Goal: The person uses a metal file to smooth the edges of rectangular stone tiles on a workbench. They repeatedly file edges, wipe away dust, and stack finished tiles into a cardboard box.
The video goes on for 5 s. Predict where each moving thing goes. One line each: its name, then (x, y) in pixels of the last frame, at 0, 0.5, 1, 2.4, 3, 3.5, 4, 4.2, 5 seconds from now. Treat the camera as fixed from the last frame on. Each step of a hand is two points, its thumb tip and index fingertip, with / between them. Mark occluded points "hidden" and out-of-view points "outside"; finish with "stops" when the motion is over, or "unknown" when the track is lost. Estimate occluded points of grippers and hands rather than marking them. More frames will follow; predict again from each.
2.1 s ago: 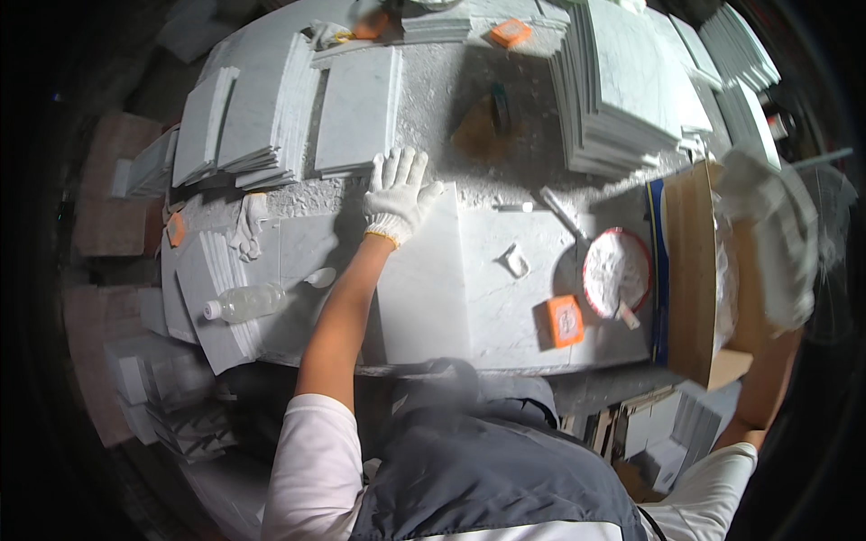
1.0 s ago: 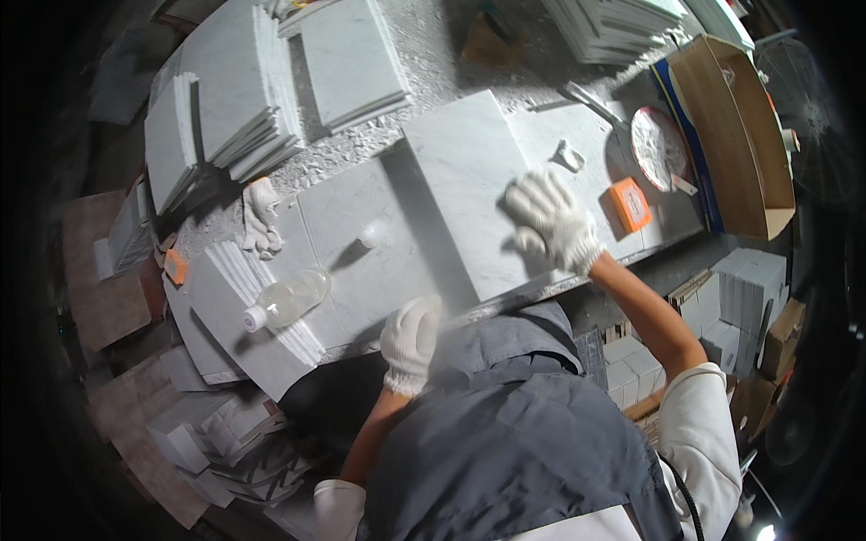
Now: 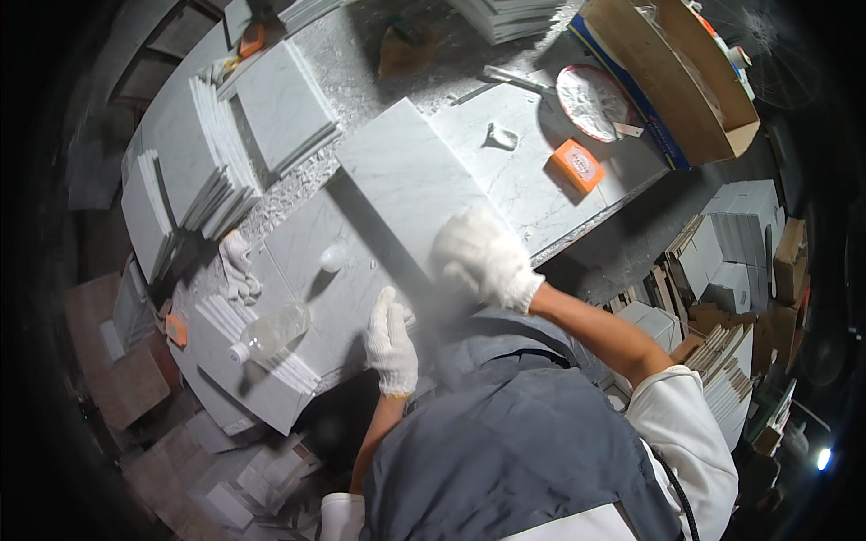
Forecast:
flat metal blade: hidden hidden hidden (586, 107) (578, 99) (578, 102) (516, 167) (464, 220) (454, 222)
small white squeeze bottle: (333, 258) (333, 258) (333, 258) (328, 276) (337, 276) (337, 278) (339, 282) (354, 292) (364, 315)
left hand: (395, 309)/(390, 293) (433, 293)/(404, 260) (403, 289)/(381, 289) (336, 268)/(317, 271) (347, 270)/(328, 272) (348, 272)/(327, 274) (353, 277)/(332, 277) (369, 285)/(345, 286) (383, 308)/(358, 305)
right hand: (448, 278)/(439, 249) (441, 307)/(427, 290) (569, 117)/(565, 109) (599, 129)/(599, 121) (588, 114)/(589, 105) (589, 115)/(588, 109) (541, 177)/(532, 169) (491, 224)/(483, 214) (476, 241)/(471, 235)

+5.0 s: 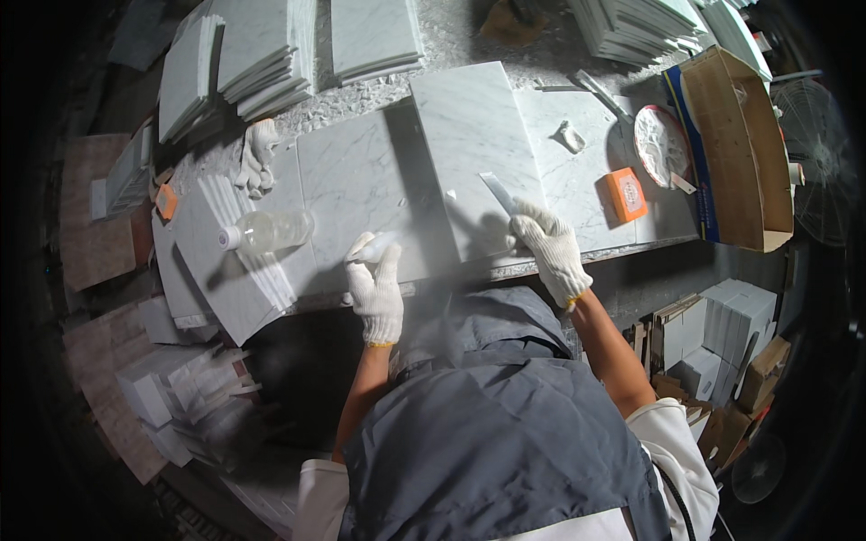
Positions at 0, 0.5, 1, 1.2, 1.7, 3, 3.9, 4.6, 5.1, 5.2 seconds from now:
flat metal blade: (499, 193) (472, 238) (461, 209) (460, 204) (459, 205) (490, 201) stops
small white squeeze bottle: (377, 246) (377, 239) (376, 238) (374, 236) (374, 236) (409, 224) (427, 215) stops
left hand: (394, 249)/(369, 237) (395, 240)/(369, 228) (393, 241)/(369, 231) (391, 239)/(368, 229) (391, 241)/(368, 231) (416, 235)/(398, 209) (422, 227)/(409, 206) stops
right hand: (514, 220)/(509, 213) (493, 247)/(480, 232) (479, 234)/(469, 212) (476, 227)/(465, 204) (478, 237)/(468, 218) (497, 236)/(491, 206) stops

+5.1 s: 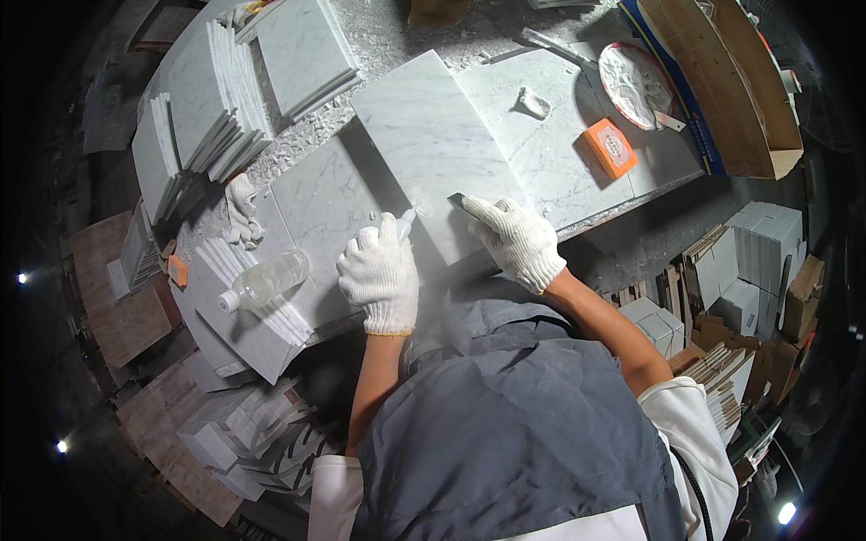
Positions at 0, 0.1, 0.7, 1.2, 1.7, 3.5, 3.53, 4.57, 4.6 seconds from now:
flat metal blade: (459, 202) (459, 201) (458, 201) (460, 201) (475, 222) (456, 269) (461, 265) (478, 253) (478, 254)
small white squeeze bottle: (405, 223) (404, 222) (405, 223) (380, 223) (327, 205) stops
left hand: (402, 239)/(385, 218) (402, 238)/(384, 218) (404, 239)/(387, 218) (391, 235)/(366, 219) (339, 201)/(315, 197) (442, 208)/(399, 155) (440, 207)/(399, 155) (437, 220)/(407, 175) (437, 224)/(407, 178)
right hand: (476, 230)/(463, 200) (476, 229)/(462, 199) (482, 228)/(462, 200) (479, 229)/(469, 196) (490, 247)/(488, 213) (482, 287)/(475, 277) (484, 286)/(478, 276) (507, 267)/(505, 251) (507, 267)/(506, 250)

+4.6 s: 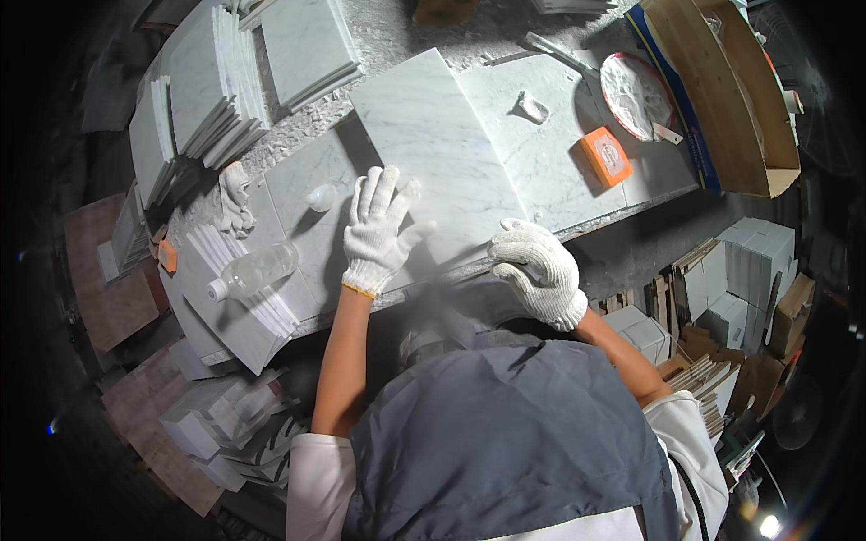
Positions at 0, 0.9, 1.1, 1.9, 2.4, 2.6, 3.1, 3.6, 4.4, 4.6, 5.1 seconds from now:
flat metal blade: (468, 254) (499, 231) (512, 210) (416, 179) (404, 181) (399, 179) (402, 191) (411, 186) (406, 187) (409, 203) (420, 200)
left hand: (428, 222)/(401, 175) (435, 216)/(423, 179) (443, 220)/(419, 178) (437, 264)/(432, 232) (435, 260)/(437, 233) (436, 259)/(439, 233) (436, 255)/(437, 233) (442, 264)/(440, 236) (448, 263)/(439, 234) (448, 263)/(439, 232) (442, 269)/(433, 243)
right hand: (496, 269)/(496, 253) (509, 248)/(511, 228) (522, 233)/(522, 217) (451, 204)/(433, 185) (433, 200)/(407, 184) (433, 196)/(403, 182) (440, 206)/(413, 195) (436, 224)/(424, 193) (446, 146)/(408, 164) (452, 232)/(420, 196) (452, 244)/(432, 208)

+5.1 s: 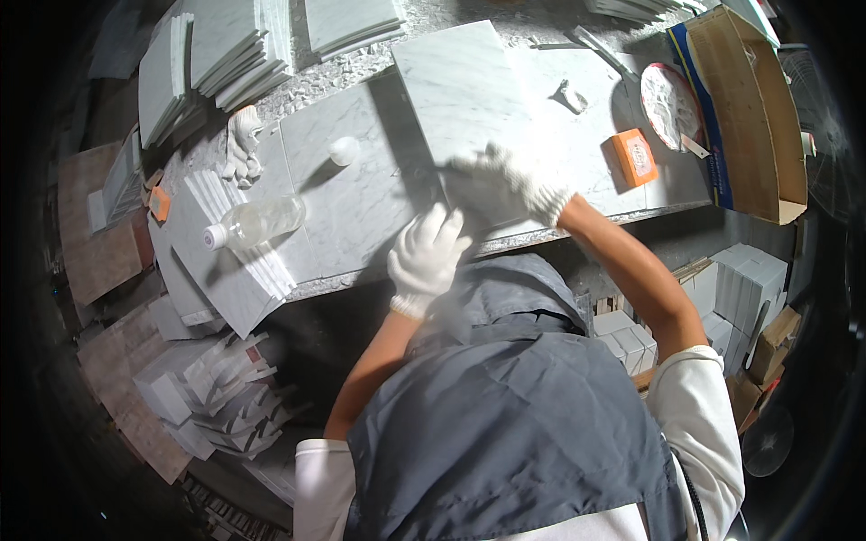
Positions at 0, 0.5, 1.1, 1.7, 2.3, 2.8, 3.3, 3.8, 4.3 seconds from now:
flat metal blade: (447, 169) (501, 250) (541, 207) (662, 141) (653, 125) (650, 124) (604, 131) (478, 169) (488, 165)
left hand: (460, 243)/(456, 214) (477, 225)/(468, 200) (471, 204)/(463, 179) (459, 209)/(450, 175) (457, 212)/(443, 175) (456, 215)/(441, 177) (455, 226)/(447, 195) (452, 247)/(443, 219) (413, 228)/(389, 210)
right hand: (476, 218)/(456, 179) (523, 260)/(514, 259) (570, 222)/(561, 208) (672, 163)/(674, 153) (660, 141)/(663, 133) (660, 140)/(658, 134) (626, 153)/(619, 141) (504, 183)/(501, 171) (511, 182)/(515, 157)

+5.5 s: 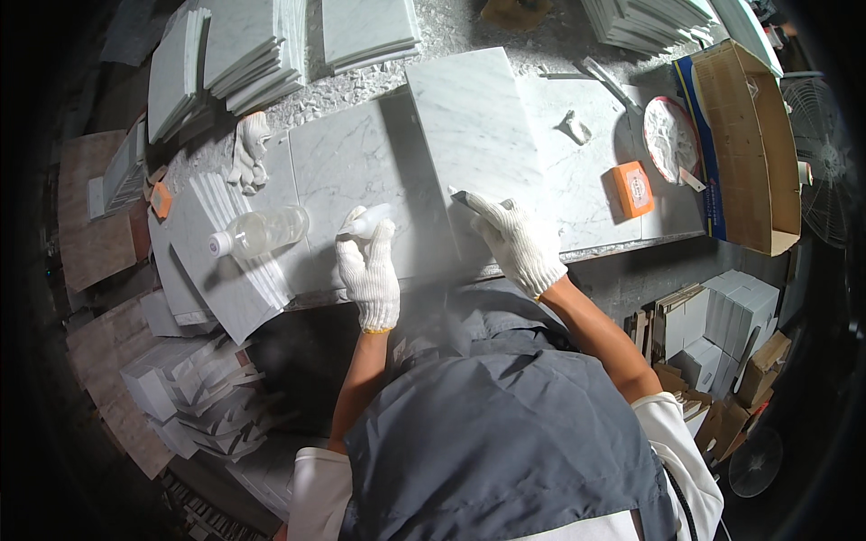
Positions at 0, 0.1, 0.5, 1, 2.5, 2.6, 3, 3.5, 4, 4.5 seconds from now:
flat metal blade: (461, 199) (458, 194) (455, 191) (453, 188) (483, 205) (482, 203) (482, 202) (483, 203) (483, 204) (492, 207)
small white squeeze bottle: (369, 220) (369, 220) (369, 223) (374, 225) (422, 207) (423, 208) (423, 209) (425, 207) (412, 210) (350, 169)
left hand: (383, 222)/(358, 209) (383, 223)/(358, 209) (384, 228)/(358, 214) (390, 229)/(363, 215) (415, 227)/(401, 197) (415, 227)/(402, 197) (411, 225)/(405, 196) (413, 223)/(409, 194) (412, 225)/(395, 200) (361, 166)/(339, 159)
right hand: (476, 224)/(465, 200) (475, 223)/(465, 200) (472, 219)/(462, 195) (467, 215)/(459, 193) (498, 235)/(488, 207) (498, 235)/(488, 207) (497, 235)/(487, 204) (497, 235)/(487, 206) (497, 234)/(488, 203) (498, 235)/(494, 198)

